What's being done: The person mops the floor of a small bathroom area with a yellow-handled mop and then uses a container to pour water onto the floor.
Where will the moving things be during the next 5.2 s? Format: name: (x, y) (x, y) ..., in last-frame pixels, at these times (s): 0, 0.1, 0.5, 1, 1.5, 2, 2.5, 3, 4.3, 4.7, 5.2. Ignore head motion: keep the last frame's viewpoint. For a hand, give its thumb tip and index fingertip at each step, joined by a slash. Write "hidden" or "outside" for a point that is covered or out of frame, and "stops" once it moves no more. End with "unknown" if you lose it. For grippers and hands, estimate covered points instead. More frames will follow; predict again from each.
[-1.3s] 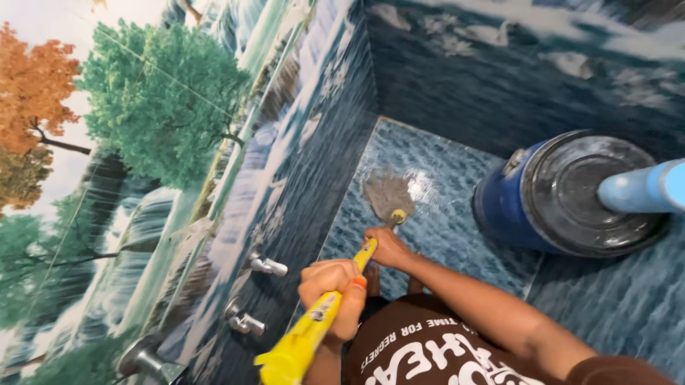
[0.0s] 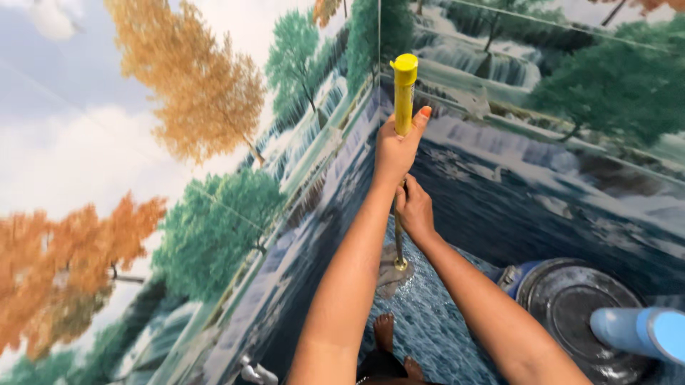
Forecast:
yellow-handled mop: (401, 184) (404, 185) (387, 188) (389, 173) (384, 88) (384, 88) (384, 88) (384, 88) (384, 88) hidden hidden
clear plastic container with blue lid: (639, 332) (639, 332) (639, 332) (639, 332) (639, 332) (639, 332) (678, 267) outside outside hidden hidden
left hand: (426, 116)/(415, 130) (426, 126)/(412, 134) (389, 153)/(371, 139) (416, 171)/(377, 149) (525, 218)/(510, 170) (623, 280)/(632, 237) (616, 275)/(639, 238) (622, 279)/(658, 244) outside outside outside
right hand: (399, 187)/(401, 178) (403, 186)/(404, 178) (381, 176)/(382, 162) (395, 183)/(411, 158) (489, 209)/(524, 189) (597, 264)/(654, 280) (604, 271)/(656, 265) (607, 269)/(654, 260) outside outside outside

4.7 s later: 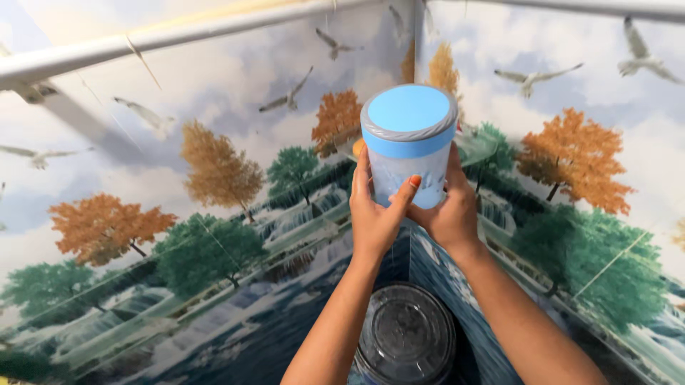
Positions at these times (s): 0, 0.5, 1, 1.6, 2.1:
clear plastic container with blue lid: (408, 148) (399, 112) (391, 106) (388, 89) (386, 102)
left hand: (418, 180)/(367, 144) (403, 137)/(359, 113) (388, 130)/(355, 107) (389, 123)/(350, 106) (390, 152)/(353, 132)
right hand: (395, 196)/(451, 134) (387, 160)/(440, 106) (387, 156)/(427, 111) (388, 139)/(420, 105) (391, 169)/(426, 129)

